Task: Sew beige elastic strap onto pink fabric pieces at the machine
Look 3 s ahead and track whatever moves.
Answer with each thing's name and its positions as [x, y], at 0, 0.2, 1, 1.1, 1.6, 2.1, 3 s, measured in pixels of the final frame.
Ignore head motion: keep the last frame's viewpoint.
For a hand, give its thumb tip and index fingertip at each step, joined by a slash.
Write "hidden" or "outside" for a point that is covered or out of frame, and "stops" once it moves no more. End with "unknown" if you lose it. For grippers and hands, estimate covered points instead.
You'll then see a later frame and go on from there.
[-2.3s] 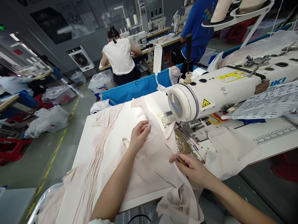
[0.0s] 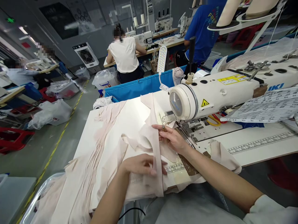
pink fabric piece with elastic strap: [151, 148] [147, 150] [143, 153] [143, 153] [146, 154] [144, 154] [151, 148]
thin metal snips: [164, 129] [159, 150] [155, 168] [156, 163] [156, 139] [157, 155] [163, 131]
left hand: [164, 166]/[175, 166] [146, 131]/[161, 135] [149, 135]/[151, 130] [149, 136]/[151, 131] [153, 137]/[152, 138] [152, 134]/[153, 139] [163, 149]/[164, 143]
right hand: [166, 131]/[160, 126] [164, 156]/[155, 156] [166, 172]/[158, 174] [163, 167]/[156, 169] [160, 144]/[155, 145] [161, 161]/[156, 164] [166, 132]/[159, 127]

